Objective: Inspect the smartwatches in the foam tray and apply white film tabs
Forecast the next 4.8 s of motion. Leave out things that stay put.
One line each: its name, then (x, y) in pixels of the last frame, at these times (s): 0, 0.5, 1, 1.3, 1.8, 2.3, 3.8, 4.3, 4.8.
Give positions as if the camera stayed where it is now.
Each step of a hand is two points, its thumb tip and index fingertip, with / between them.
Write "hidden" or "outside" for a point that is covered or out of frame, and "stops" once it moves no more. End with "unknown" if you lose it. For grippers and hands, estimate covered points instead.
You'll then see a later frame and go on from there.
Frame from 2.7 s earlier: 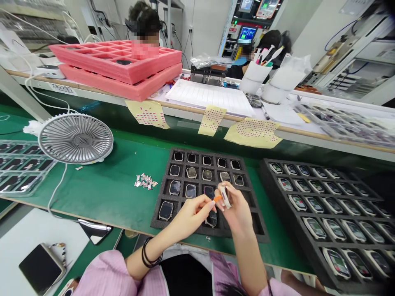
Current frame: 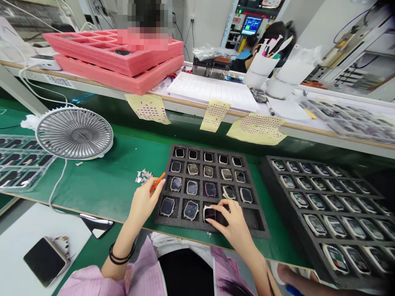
orange stick tool: (157, 183) (167, 186) (170, 187) (172, 189) (194, 205) (201, 207) (205, 205) (206, 207) (186, 194)
smartwatch with dark screen: (210, 214) (211, 214) (210, 215) (209, 211) (218, 198) (215, 203) (214, 205) (215, 207) (220, 199)
left hand: (164, 182)/(163, 184) (173, 186)/(172, 189) (175, 187)/(174, 190) (177, 188)/(177, 191) (199, 203)/(200, 211) (206, 206)/(206, 218) (207, 204)/(205, 219) (213, 206)/(209, 221) (191, 194)/(186, 204)
right hand: (209, 217)/(210, 209) (208, 214)/(205, 209) (207, 218)/(204, 213) (206, 216)/(201, 204) (219, 195)/(215, 195) (214, 189)/(211, 198) (212, 187)/(210, 193) (211, 188)/(208, 196) (222, 187)/(218, 191)

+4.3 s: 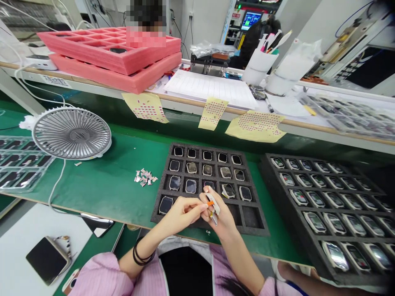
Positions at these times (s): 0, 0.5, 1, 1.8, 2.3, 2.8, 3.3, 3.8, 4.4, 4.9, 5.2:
orange stick tool: (204, 206) (184, 193) (139, 181) (147, 182) (195, 201) (197, 203) (198, 202) (200, 205) (188, 199) (140, 182) (136, 183)
smartwatch with dark screen: (213, 206) (218, 198) (207, 206) (211, 213) stops
smartwatch with dark screen: (190, 210) (190, 210) (190, 210) (186, 211) (201, 201) (202, 204) (204, 202) (205, 206) (195, 200) (189, 205) (187, 207)
left hand: (210, 205)/(207, 220) (189, 193)/(185, 203) (145, 180)/(142, 184) (153, 182)/(152, 186) (194, 203)/(194, 214) (197, 203)/(197, 217) (198, 203)/(197, 218) (201, 205)/(200, 218) (195, 198)/(191, 208) (145, 182)/(147, 186) (141, 183)/(142, 188)
right hand: (208, 187)/(206, 194) (220, 186)/(217, 190) (207, 201)/(202, 201) (185, 214)/(181, 205) (203, 186)/(200, 182) (201, 185)/(198, 180) (202, 184)/(200, 179) (201, 186)/(195, 178) (198, 187)/(197, 180) unknown

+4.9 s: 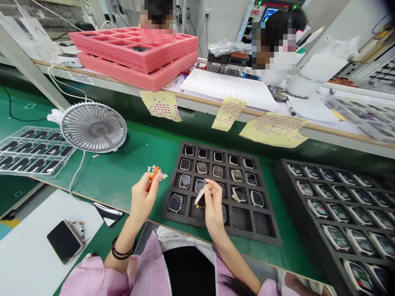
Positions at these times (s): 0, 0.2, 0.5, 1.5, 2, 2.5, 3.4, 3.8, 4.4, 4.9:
orange stick tool: (153, 177) (148, 178) (144, 175) (185, 198) (195, 199) (196, 200) (156, 185) (143, 186) (179, 218) (196, 151)
smartwatch with dark screen: (201, 204) (198, 206) (195, 210) (199, 211) stops
smartwatch with dark screen: (176, 202) (176, 202) (176, 202) (192, 193) (200, 196) (202, 197) (199, 191) (176, 200) (177, 203) hidden
small black foam tray of unlit watches: (220, 191) (220, 191) (220, 191) (220, 191) (220, 191) (220, 191) (220, 191) (220, 191) (219, 192) (224, 141)
large black foam tray of lit watches: (351, 214) (351, 214) (351, 214) (351, 214) (351, 214) (351, 214) (351, 214) (351, 214) (351, 214) outside
left hand: (158, 177)/(159, 181) (153, 178)/(154, 183) (149, 175)/(149, 172) (181, 198)/(182, 207) (194, 199)/(195, 209) (196, 199)/(193, 210) (166, 184)/(161, 193) (151, 184)/(149, 192) (197, 229)/(194, 220) (209, 153)/(203, 150)

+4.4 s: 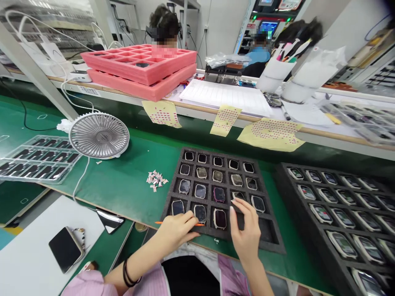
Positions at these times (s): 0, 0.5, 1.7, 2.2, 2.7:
orange stick tool: (180, 224) (196, 156) (239, 176) (234, 177) (164, 198)
small black foam tray of unlit watches: (219, 197) (224, 146) (216, 133) stops
large black foam tray of lit watches: (351, 220) outside outside (351, 219) (259, 212)
left hand: (198, 234)/(194, 226) (209, 158)/(203, 155) (248, 179)/(240, 181) (244, 181)/(231, 188) (188, 181)/(186, 179)
right hand: (232, 211)/(231, 202) (370, 280)/(377, 275) outside outside (281, 258)/(259, 224)

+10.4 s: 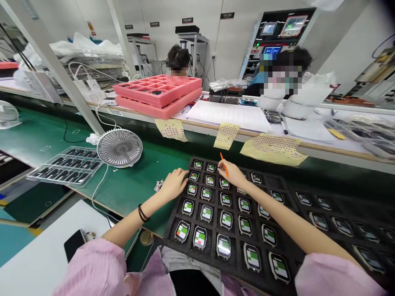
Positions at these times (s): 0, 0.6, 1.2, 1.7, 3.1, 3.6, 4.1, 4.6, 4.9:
orange stick tool: (224, 165) (215, 162) (208, 162) (228, 162) (253, 167) (256, 170) (271, 158) (257, 166) (255, 168)
smartwatch with lit screen: (197, 164) (198, 164) (196, 159) (202, 158) (224, 164) (227, 165) (226, 163) (229, 165) (228, 166)
smartwatch with lit screen: (211, 168) (209, 167) (208, 165) (217, 165) (242, 172) (245, 174) (257, 163) (247, 167) (244, 170)
left hand: (185, 178)/(187, 173) (201, 162)/(200, 158) (194, 153)/(198, 155) (206, 161)/(207, 152) (229, 162)/(232, 155) (231, 164)/(233, 155) (227, 160)/(230, 151) (229, 165)/(233, 157) (234, 173)/(234, 161)
right hand: (219, 169)/(218, 169) (208, 163)/(208, 159) (202, 163)/(203, 163) (217, 160)/(217, 161) (246, 172)/(244, 166) (246, 174)/(246, 169) (261, 159)/(256, 155) (250, 170)/(249, 164) (246, 174)/(246, 164)

